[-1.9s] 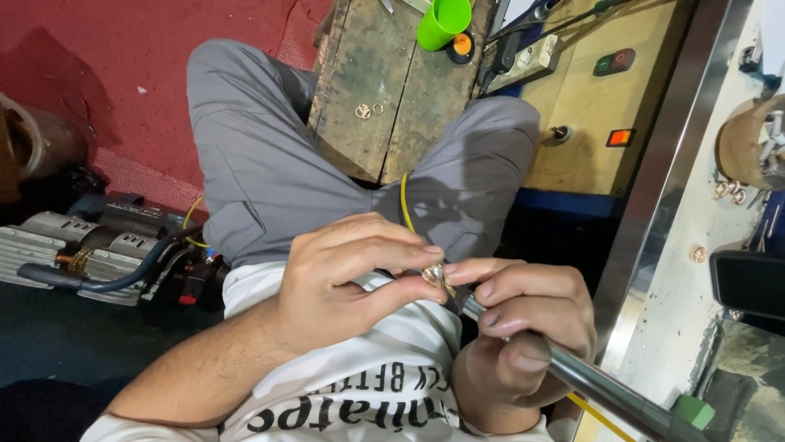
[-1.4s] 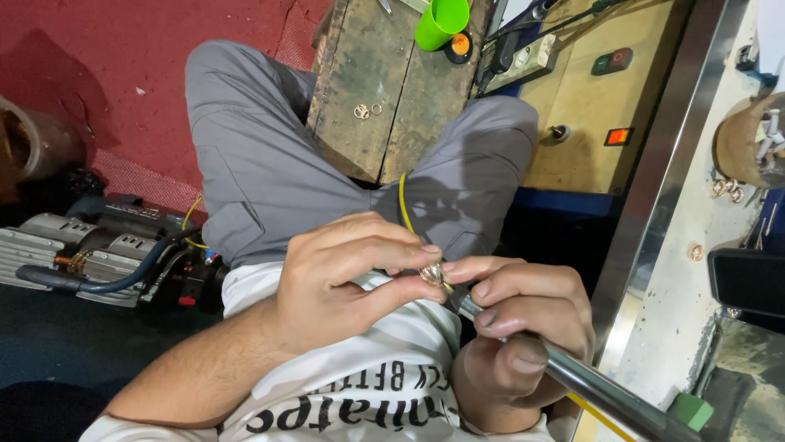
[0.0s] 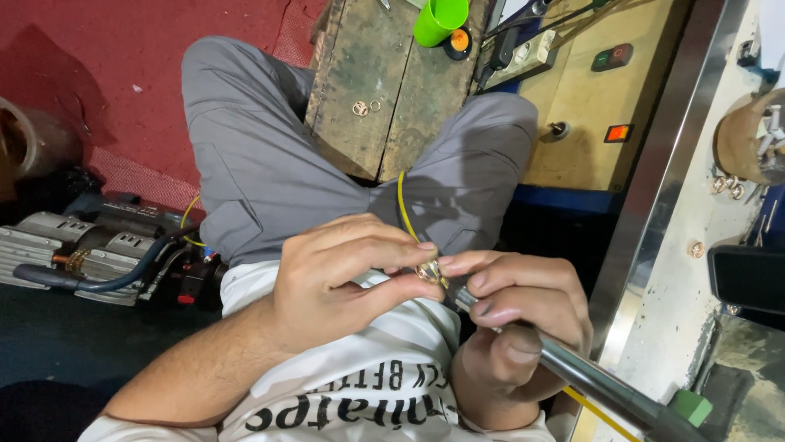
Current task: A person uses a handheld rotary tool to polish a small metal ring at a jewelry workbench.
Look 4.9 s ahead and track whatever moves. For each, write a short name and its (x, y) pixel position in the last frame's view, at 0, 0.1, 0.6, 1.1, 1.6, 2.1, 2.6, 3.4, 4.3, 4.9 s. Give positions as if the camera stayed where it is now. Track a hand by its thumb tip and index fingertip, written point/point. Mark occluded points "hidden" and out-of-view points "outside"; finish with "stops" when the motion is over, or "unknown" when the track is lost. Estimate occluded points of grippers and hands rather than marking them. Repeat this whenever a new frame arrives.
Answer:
right hand: (530, 347)/(485, 310) (530, 343)/(485, 315) (530, 343)/(486, 313) (535, 345)/(487, 312) (535, 344)/(490, 320) (536, 350)/(489, 323) (537, 358)/(493, 326) (533, 359)/(486, 322) (539, 348)/(492, 315) (528, 352)/(484, 321)

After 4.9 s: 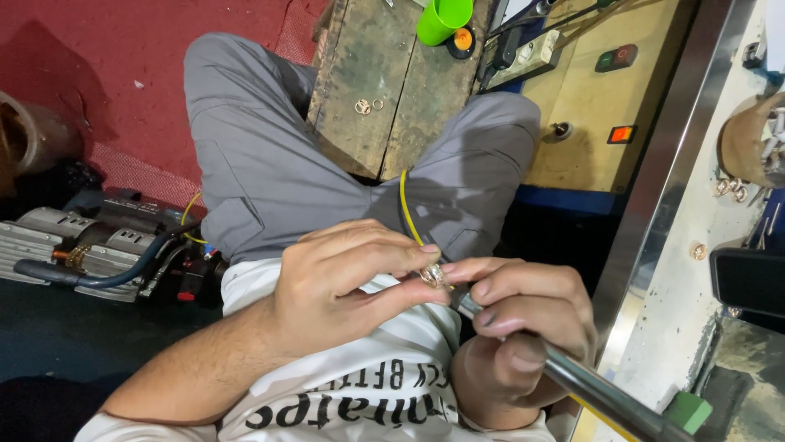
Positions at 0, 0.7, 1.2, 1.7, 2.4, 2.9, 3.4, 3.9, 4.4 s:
small gold ring: (433, 275) (432, 274) (434, 278) (438, 284) (438, 287) (436, 282) (431, 280) (426, 273) (414, 259)
metal rotary tool handpiece: (551, 360) (552, 361) (555, 364) (558, 369) (561, 365) (561, 365) (560, 361) (588, 353) (585, 348)
left hand: (447, 301)/(429, 263) (449, 299)/(432, 257) (450, 306)/(435, 265) (449, 308)/(440, 269) (445, 304)/(442, 271) (449, 310)/(435, 269) (448, 311)/(430, 267) (437, 306)/(435, 252) (411, 286)/(422, 242)
right hand: (532, 354)/(487, 322) (535, 347)/(487, 323) (539, 356)/(491, 326) (544, 362)/(494, 330) (544, 358)/(498, 332) (550, 360)/(499, 327) (548, 354)/(496, 327) (609, 373)/(551, 333) (602, 361)/(587, 316)

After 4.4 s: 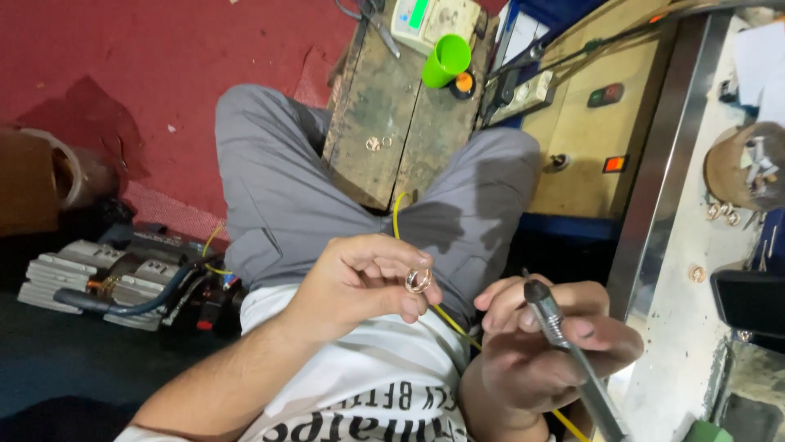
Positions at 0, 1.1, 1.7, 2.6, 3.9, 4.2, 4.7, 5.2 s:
small gold ring: (418, 281) (437, 300) (435, 294) (434, 291) (429, 290) stops
metal rotary tool handpiece: (569, 356) (548, 367) (542, 367) (538, 362) stops
left hand: (416, 306)/(425, 266) (442, 306)/(443, 287) (442, 308)/(438, 278) (443, 311)/(434, 277) (443, 313)/(430, 277) (444, 314)/(430, 277) (444, 318)/(425, 279) (443, 318)/(422, 279)
right hand: (582, 366)/(571, 328) (540, 366)/(500, 334) (530, 354)/(491, 340) (523, 349)/(489, 335) (517, 352)/(482, 335) stops

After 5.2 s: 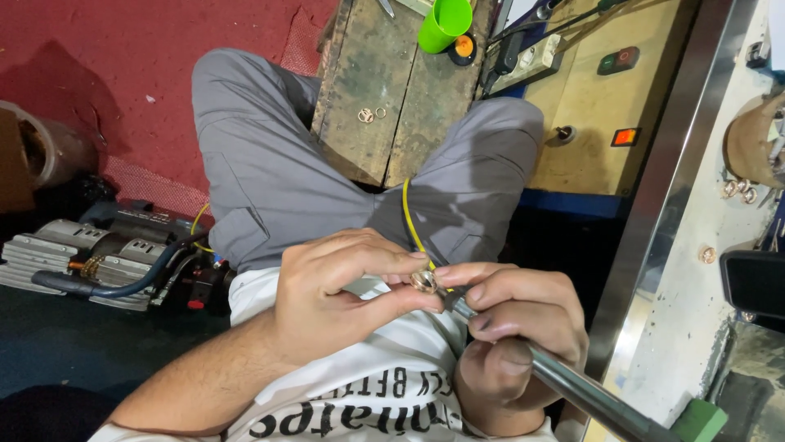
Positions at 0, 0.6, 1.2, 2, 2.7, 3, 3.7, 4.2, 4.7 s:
right hand: (525, 355)/(483, 327) (514, 361)/(477, 335) (527, 365)/(484, 338) (530, 371)/(487, 343) (526, 376)/(485, 345) (526, 372)/(484, 345) (531, 373)/(490, 345) (522, 368)/(481, 341) (521, 360)/(482, 339)

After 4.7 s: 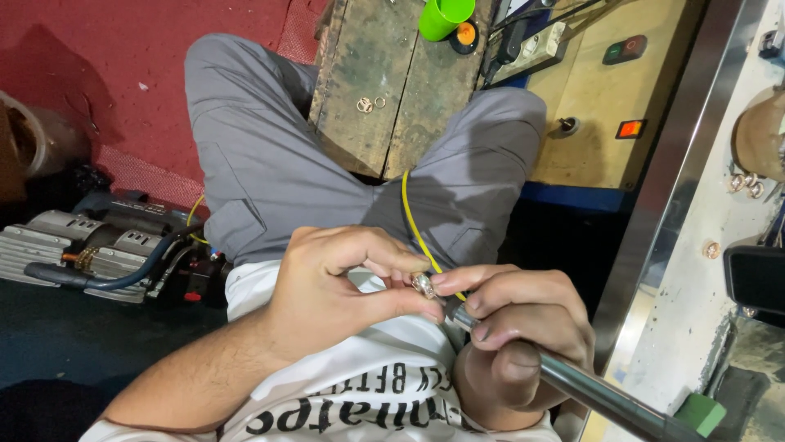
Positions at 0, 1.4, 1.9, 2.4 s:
small gold ring: (423, 285) (434, 299) stops
metal rotary tool handpiece: (543, 367) (556, 385) stops
left hand: (438, 316)/(418, 272) (444, 332)/(439, 280) (446, 326)/(439, 282) (444, 322)/(441, 283)
right hand: (526, 362)/(484, 337) (567, 413)/(519, 358) (550, 391)/(509, 356) (547, 390)/(506, 358)

